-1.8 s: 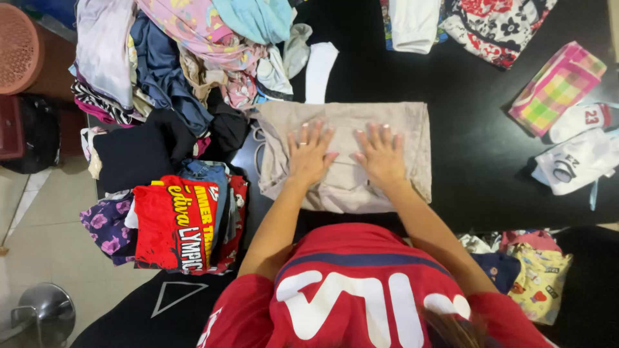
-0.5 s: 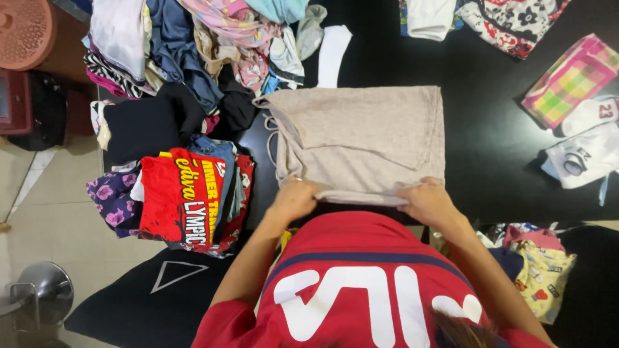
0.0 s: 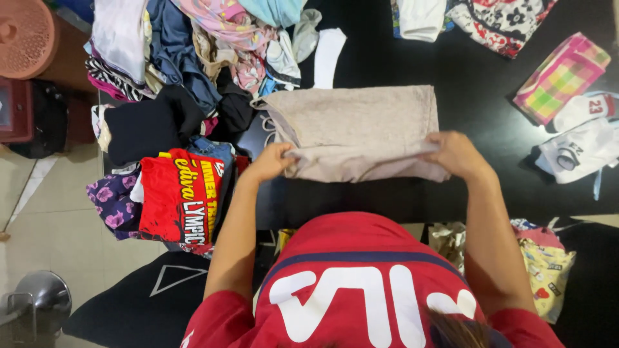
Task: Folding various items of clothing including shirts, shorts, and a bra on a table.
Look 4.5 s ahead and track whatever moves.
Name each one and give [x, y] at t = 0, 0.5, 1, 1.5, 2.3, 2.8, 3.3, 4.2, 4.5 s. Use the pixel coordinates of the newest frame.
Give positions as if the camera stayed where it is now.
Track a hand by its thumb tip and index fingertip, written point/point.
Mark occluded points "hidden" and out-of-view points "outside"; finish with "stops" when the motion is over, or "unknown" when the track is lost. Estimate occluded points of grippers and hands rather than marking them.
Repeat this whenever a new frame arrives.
beige camisole with thin straps: [354, 133] [352, 127] [357, 127] [365, 131] stops
left hand: [294, 162]/[300, 156] [274, 142]/[263, 141] [275, 145]/[274, 148] [272, 165]/[265, 157] [282, 159]/[284, 154] [304, 165]/[304, 165] [306, 166]/[308, 159] [307, 157]/[303, 152] [298, 167]/[293, 169]
right hand: [423, 158]/[426, 147] [372, 149]/[380, 124] [371, 160]/[377, 136] [388, 163]/[393, 134] [366, 157]/[372, 130] [368, 158]/[373, 130] [337, 156]/[328, 143] [312, 157]/[304, 140] [334, 164]/[328, 138]

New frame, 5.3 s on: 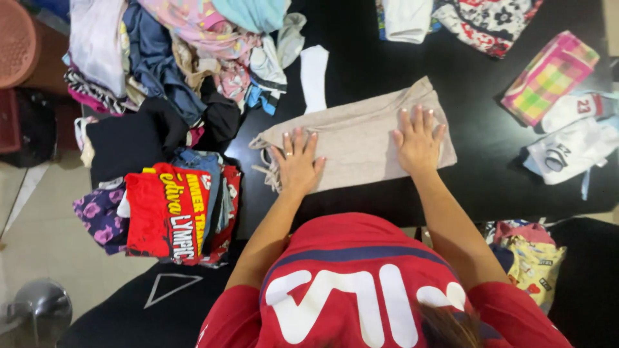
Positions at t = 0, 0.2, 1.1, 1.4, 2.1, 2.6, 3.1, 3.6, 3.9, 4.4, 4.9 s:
beige camisole with thin straps: [356, 140] [354, 138] [319, 146] [299, 148] [281, 146] [243, 168] [268, 185] [304, 181] [358, 167] [370, 159] [369, 151]
left hand: [325, 160]/[316, 135] [335, 155]/[324, 130] [310, 146]/[307, 127] [237, 157]/[235, 137] [281, 163]/[266, 144] [214, 167]/[244, 156] [247, 203]/[232, 181] [278, 185]/[286, 172] [325, 177]/[335, 159] [358, 194]/[360, 164] [363, 186]/[365, 164]
right hand: [391, 132]/[400, 110] [378, 131]/[389, 109] [344, 132]/[357, 117] [271, 170]/[269, 144] [288, 146]/[289, 136] [247, 210]/[231, 204] [287, 183]/[306, 160] [319, 177]/[324, 166] [377, 170]/[392, 148] [362, 207]/[365, 173] [382, 188]/[373, 167]

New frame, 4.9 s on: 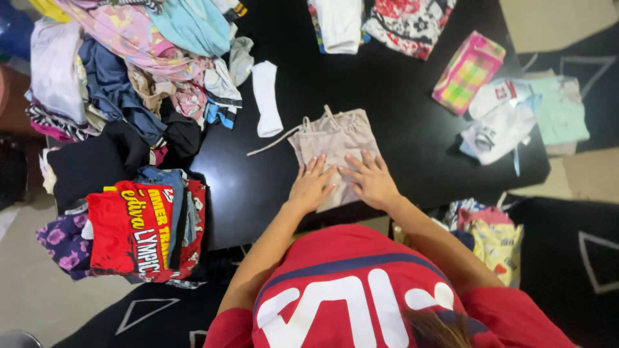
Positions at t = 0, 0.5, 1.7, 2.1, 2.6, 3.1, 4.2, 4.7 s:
beige camisole with thin straps: [337, 153] [323, 160] [140, 215] [131, 212] [140, 212] [127, 214] [137, 220] [137, 220]
long white sock: [266, 99] [266, 99] [266, 99] [266, 99] [266, 99] [266, 99] [338, 47] [335, 50]
short grey sock: [240, 59] [240, 59] [240, 59] [240, 59] [240, 59] [240, 59] [258, 33] [290, 74]
left hand: [334, 187]/[334, 166] [299, 156]/[284, 141] [88, 195]/[76, 183] [151, 203]/[129, 181] [147, 205]/[129, 186] [135, 206]/[118, 185] [281, 72]/[267, 44] [295, 89]/[297, 81]
right hand: [352, 187]/[341, 168] [338, 139]/[353, 116] [167, 198]/[163, 177] [155, 207]/[131, 187] [163, 215]/[150, 188] [180, 187]/[166, 177] [351, 104]/[345, 92] [344, 97]/[352, 69]

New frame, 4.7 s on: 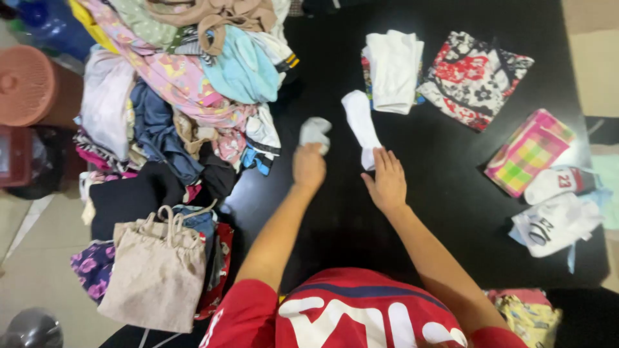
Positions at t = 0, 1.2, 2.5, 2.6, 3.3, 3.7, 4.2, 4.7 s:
long white sock: [362, 126] [314, 110] stops
short grey sock: [314, 134] [284, 144] stops
blue and white patterned jersey: [261, 138] [261, 138] [261, 138] [261, 138] [260, 150] [297, 226] [351, 213] [340, 231]
pink patterned garment: [179, 79] [141, 79] [156, 90] [147, 85] [169, 120] [179, 142] [189, 155] [183, 138]
light turquoise garment: [242, 68] [242, 68] [257, 96] [259, 96] [251, 98] stops
tan garment: [218, 15] [218, 15] [223, 47] [225, 47] [217, 63] stops
left hand: [317, 155]/[320, 147] [214, 120]/[186, 101] [210, 138]/[206, 129] [203, 143]/[199, 133] [229, 172]/[218, 164] [276, 204]/[267, 182] [287, 210]/[283, 188] [316, 233]/[312, 232]
right hand: [365, 174]/[377, 149] [289, 166]/[288, 148] [215, 115]/[202, 97] [217, 118]/[210, 107] [264, 179]/[263, 177] [329, 254]/[317, 252] [431, 286]/[425, 277] [397, 229]/[389, 215]

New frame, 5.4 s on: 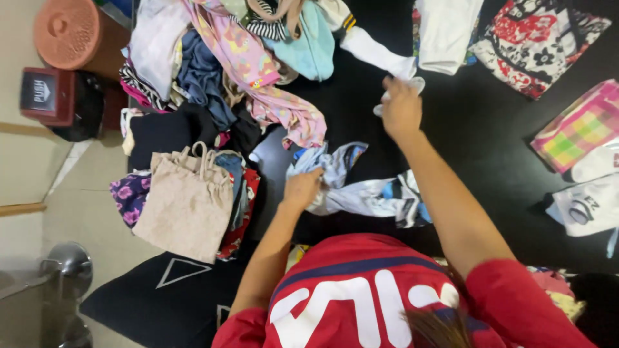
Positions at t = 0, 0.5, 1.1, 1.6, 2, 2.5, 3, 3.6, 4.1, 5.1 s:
short grey sock: [401, 95] [394, 109] stops
blue and white patterned jersey: [350, 186] [316, 150] [317, 147] [312, 149] [317, 150] [328, 154] [333, 164] [333, 165] [341, 171] [344, 178]
left hand: [320, 181]/[321, 173] [349, 173]/[340, 161] [331, 162]/[331, 167] [355, 169]/[345, 167] [335, 160]/[334, 161] [338, 179]/[328, 172] [324, 174]/[327, 168] [334, 171]/[337, 162] [346, 191]/[342, 170] [351, 195]/[354, 168]
right hand: [385, 100]/[385, 80] [388, 189]/[391, 171] [400, 157]/[394, 158] [379, 147]/[370, 148] [388, 152]/[385, 149] [374, 163]/[371, 152] [371, 169]/[363, 159] [365, 184]/[377, 176] [377, 173]/[374, 171] [373, 177]/[366, 166]

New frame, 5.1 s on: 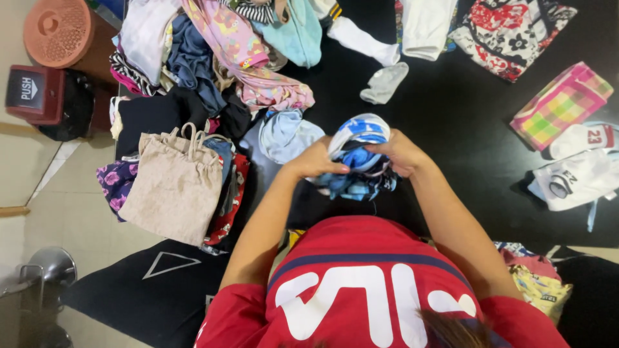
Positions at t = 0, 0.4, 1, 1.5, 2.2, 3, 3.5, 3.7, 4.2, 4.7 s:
blue and white patterned jersey: [339, 153] [339, 155] [335, 155] [333, 152] [362, 133] [372, 147] [377, 147] [378, 147] [356, 137] [332, 138]
left hand: [346, 167]/[348, 143] [335, 147]/[342, 143] [339, 147]/[337, 136] [348, 157]/[349, 147] [273, 133]/[273, 119] [320, 132]/[327, 124] [342, 136]/[345, 142] [342, 136]/[342, 138] [266, 115]/[263, 115] [381, 170]/[372, 135]
right hand: [366, 149]/[360, 140] [365, 163]/[361, 154] [371, 135]/[374, 140] [350, 165]/[353, 130] [444, 121]/[438, 108] [352, 157]/[356, 146] [355, 139]/[357, 141] [353, 142]/[355, 149] [468, 98]/[463, 108] [369, 116]/[374, 117]

